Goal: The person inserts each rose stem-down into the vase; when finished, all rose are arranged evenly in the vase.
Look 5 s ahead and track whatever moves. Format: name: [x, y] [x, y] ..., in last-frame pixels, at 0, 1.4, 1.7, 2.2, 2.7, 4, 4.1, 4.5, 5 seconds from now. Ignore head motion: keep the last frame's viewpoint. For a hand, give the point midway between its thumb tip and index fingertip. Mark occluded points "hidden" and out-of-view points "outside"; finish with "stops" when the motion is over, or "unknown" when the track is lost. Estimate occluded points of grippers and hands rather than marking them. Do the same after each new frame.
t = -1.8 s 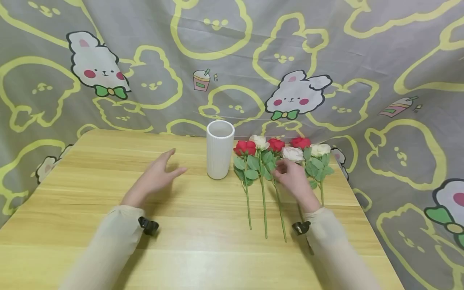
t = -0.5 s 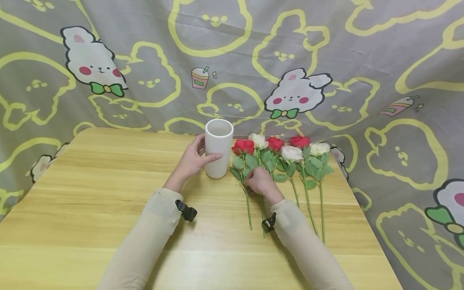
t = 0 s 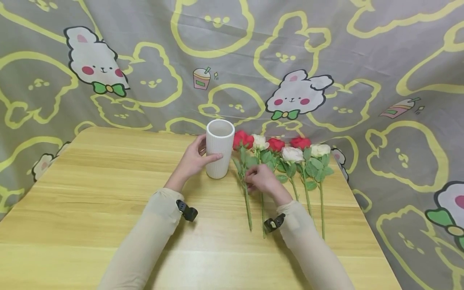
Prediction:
red rose: [244, 171] [273, 109] [272, 97] [276, 78] [270, 76] [241, 106] [239, 110] [235, 121] [230, 125]
right hand: [245, 178] [269, 120] [270, 108] [270, 89] [262, 88] [236, 119] [234, 122] [238, 125] [253, 131]

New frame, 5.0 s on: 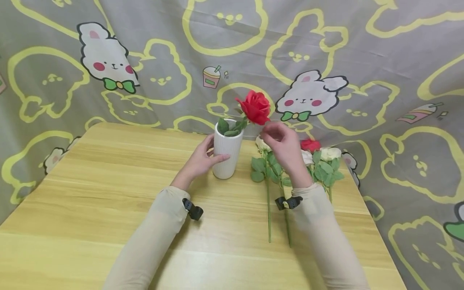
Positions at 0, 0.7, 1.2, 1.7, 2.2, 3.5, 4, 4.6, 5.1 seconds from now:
cream rose: [267, 176] [267, 176] [267, 176] [267, 176] [265, 175] [277, 146] [296, 128] [322, 115] [337, 98]
right hand: [262, 132] [270, 152] [270, 169] [269, 179] [266, 185] [278, 159] [289, 144] [306, 131] [313, 120]

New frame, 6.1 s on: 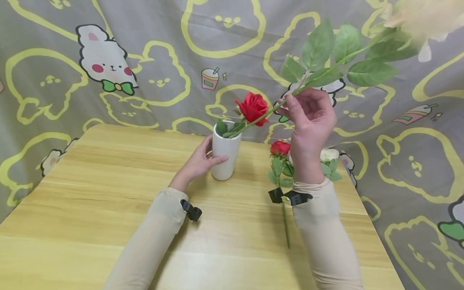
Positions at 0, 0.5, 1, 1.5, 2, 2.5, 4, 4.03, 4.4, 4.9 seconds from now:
cream rose: [320, 75] [302, 85] [271, 94] [261, 101] [260, 107] [254, 115] [248, 120] stops
right hand: [294, 94] [278, 103] [256, 111] [246, 120] [245, 124] [240, 127] [285, 165] [285, 166] [285, 177] [281, 184]

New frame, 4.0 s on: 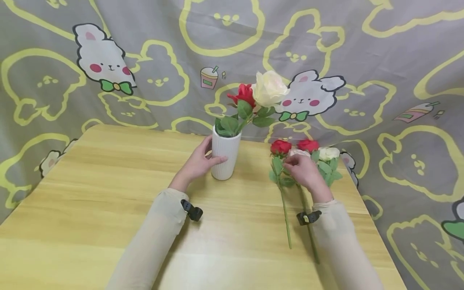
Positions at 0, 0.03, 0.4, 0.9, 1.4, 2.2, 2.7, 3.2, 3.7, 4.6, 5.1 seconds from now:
red rose: [280, 180] [280, 180] [280, 180] [280, 180] [279, 180] [283, 168] [286, 158] [288, 146] [302, 132] [325, 117] [336, 107]
right hand: [285, 164] [286, 165] [286, 177] [282, 183] [281, 187] [285, 176] [288, 165] [288, 157] [295, 146] [308, 137] [313, 126]

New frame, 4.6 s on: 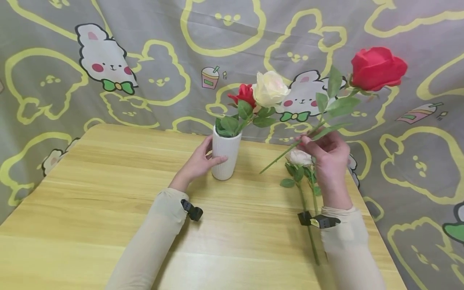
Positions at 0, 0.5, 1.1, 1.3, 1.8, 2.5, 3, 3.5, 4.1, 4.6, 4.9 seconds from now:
red rose: [325, 118] [336, 107] [349, 91] [346, 85] [283, 77] [233, 83] [220, 96] [214, 113] stops
right hand: [309, 137] [313, 126] [319, 103] [313, 100] [265, 91] [231, 100] [223, 112] [225, 112] [251, 127] [282, 149] [295, 160]

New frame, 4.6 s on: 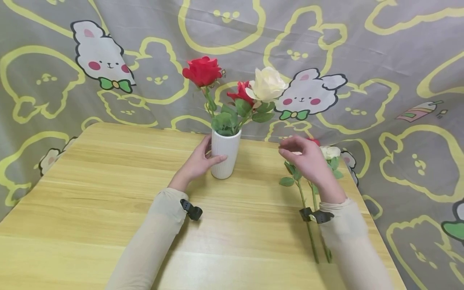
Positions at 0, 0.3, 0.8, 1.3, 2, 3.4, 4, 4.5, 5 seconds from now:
pale pink rose: [299, 184] [299, 184] [299, 184] [299, 184] [298, 185] [307, 150] [313, 133] [312, 119] [313, 103]
right hand: [281, 148] [294, 160] [304, 179] [303, 190] [302, 192] [307, 155] [303, 144] [300, 129] [298, 115]

